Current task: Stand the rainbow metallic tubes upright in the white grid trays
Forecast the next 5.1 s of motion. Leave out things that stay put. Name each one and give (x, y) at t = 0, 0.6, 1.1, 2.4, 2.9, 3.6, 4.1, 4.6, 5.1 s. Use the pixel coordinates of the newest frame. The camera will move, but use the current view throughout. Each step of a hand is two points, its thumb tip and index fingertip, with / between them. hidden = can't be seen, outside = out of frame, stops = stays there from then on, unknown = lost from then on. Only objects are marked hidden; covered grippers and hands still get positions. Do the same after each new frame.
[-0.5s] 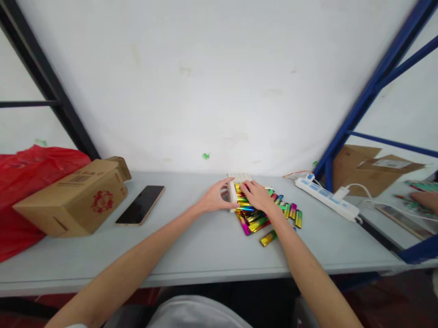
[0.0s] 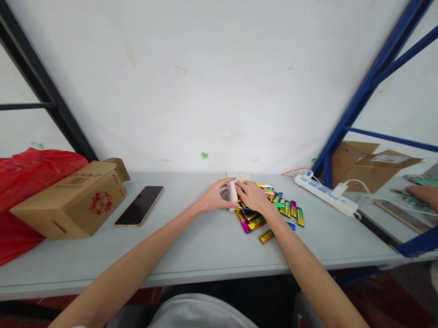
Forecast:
white grid tray: (233, 192) (230, 192) (226, 192) (224, 177) (220, 175) stops
white grid tray: (240, 176) (240, 176) (240, 176) (240, 176) (246, 175) (221, 176) (207, 204) stops
red-gold metallic tube: hidden hidden hidden hidden hidden (249, 184) (243, 176) (230, 190) (228, 189)
left hand: (238, 207)/(237, 179) (235, 206)/(234, 179) (230, 206)/(231, 180) (226, 180)/(223, 177) (235, 179)/(236, 179) (206, 182)/(205, 184) (195, 212)/(191, 214) (205, 212)/(205, 194) (206, 213)/(205, 197)
right hand: (236, 188)/(233, 188) (238, 190)/(236, 187) (229, 195)/(228, 189) (246, 180)/(242, 181) (251, 184)/(248, 182) (251, 184)/(252, 185) (247, 170)/(248, 166) (223, 176)/(223, 178) (220, 186)/(228, 197)

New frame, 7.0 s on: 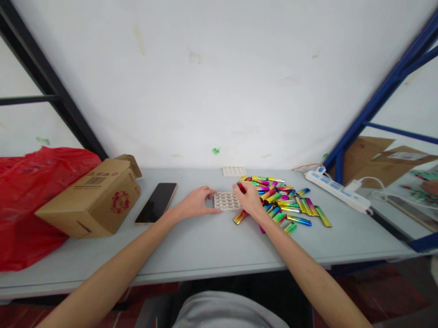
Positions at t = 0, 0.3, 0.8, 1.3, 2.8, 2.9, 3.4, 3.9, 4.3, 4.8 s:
red-gold metallic tube: (242, 189) (239, 190) (221, 192) (217, 191) stops
red-gold metallic tube: (241, 217) (241, 217) (241, 217) (241, 217) (235, 182) (235, 182) (237, 187) (233, 189) (234, 190) (230, 189)
right hand: (233, 184)/(241, 194) (231, 184)/(237, 193) (220, 186)/(224, 193) (222, 192)/(223, 189) (229, 174)/(231, 181) (229, 175)/(232, 184) (229, 182)/(235, 194) (223, 184)/(233, 195) (226, 187)/(233, 197) (223, 186)/(227, 194)

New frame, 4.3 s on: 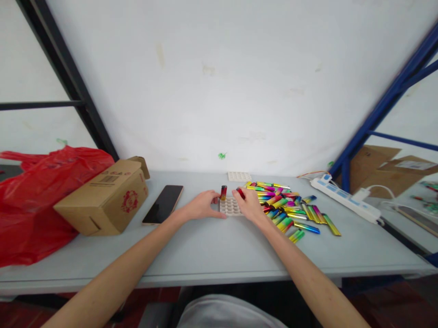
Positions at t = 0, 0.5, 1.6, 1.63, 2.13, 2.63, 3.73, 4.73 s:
red-gold metallic tube: (241, 193) (237, 192) (225, 195) stops
magenta-gold metallic tube: hidden hidden hidden hidden (260, 193) (259, 185) (246, 187) (244, 191)
right hand: (232, 190)/(239, 201) (229, 188)/(233, 198) (220, 199)/(228, 196) (221, 199)/(228, 197) (266, 196)/(257, 190) (257, 184)/(256, 180) (238, 182)/(242, 194) (236, 188)/(243, 199)

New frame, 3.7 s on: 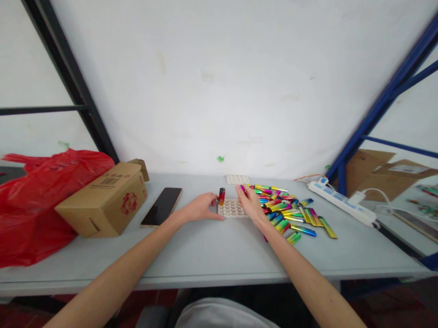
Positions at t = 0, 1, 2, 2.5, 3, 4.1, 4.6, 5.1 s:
magenta-gold metallic tube: (244, 190) (238, 196) (218, 205) stops
green-gold metallic tube: hidden hidden hidden (252, 188) (252, 182) (245, 194) hidden hidden
right hand: (236, 185)/(240, 197) (234, 191)/(240, 202) (220, 202)/(225, 201) (254, 189)/(250, 187) (254, 182)/(252, 184) (242, 186)/(248, 200) unknown

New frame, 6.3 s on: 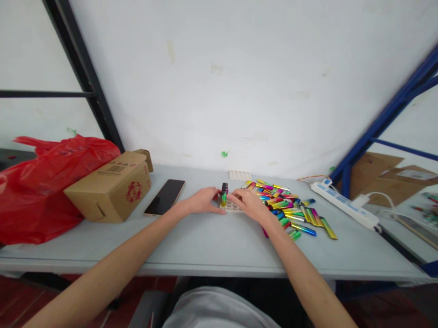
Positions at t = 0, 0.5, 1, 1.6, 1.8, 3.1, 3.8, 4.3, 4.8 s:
red-gold metallic tube: hidden (258, 191) (251, 180) (247, 190) (247, 187) (247, 188) (230, 199) (224, 201) (221, 201)
right hand: (228, 195)/(234, 203) (262, 192)/(258, 191) (253, 181)/(250, 181) (245, 179)/(244, 188) (240, 182)/(244, 193) (239, 184)/(244, 194) (226, 199)/(232, 206) (225, 203)/(230, 206) (257, 194)/(254, 192)

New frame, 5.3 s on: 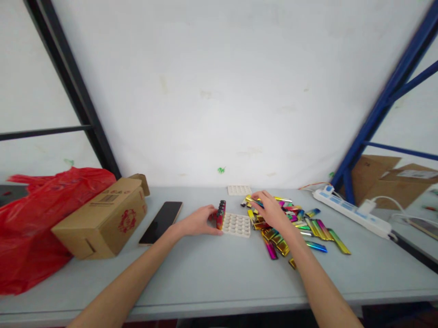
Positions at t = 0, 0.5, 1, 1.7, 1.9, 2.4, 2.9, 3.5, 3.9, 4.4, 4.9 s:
blue-gold metallic tube: (255, 202) (243, 201) (251, 200) (249, 206) (249, 206) (245, 203) (234, 211) stops
right hand: (251, 201)/(250, 200) (242, 197)/(241, 198) (243, 195)/(247, 209) (240, 200)/(248, 214) (240, 200)/(248, 214) (237, 201)/(241, 211) (232, 207)/(237, 216) (245, 202)/(243, 201) (246, 208)/(249, 198) (243, 211)/(248, 196) (240, 208)/(245, 202)

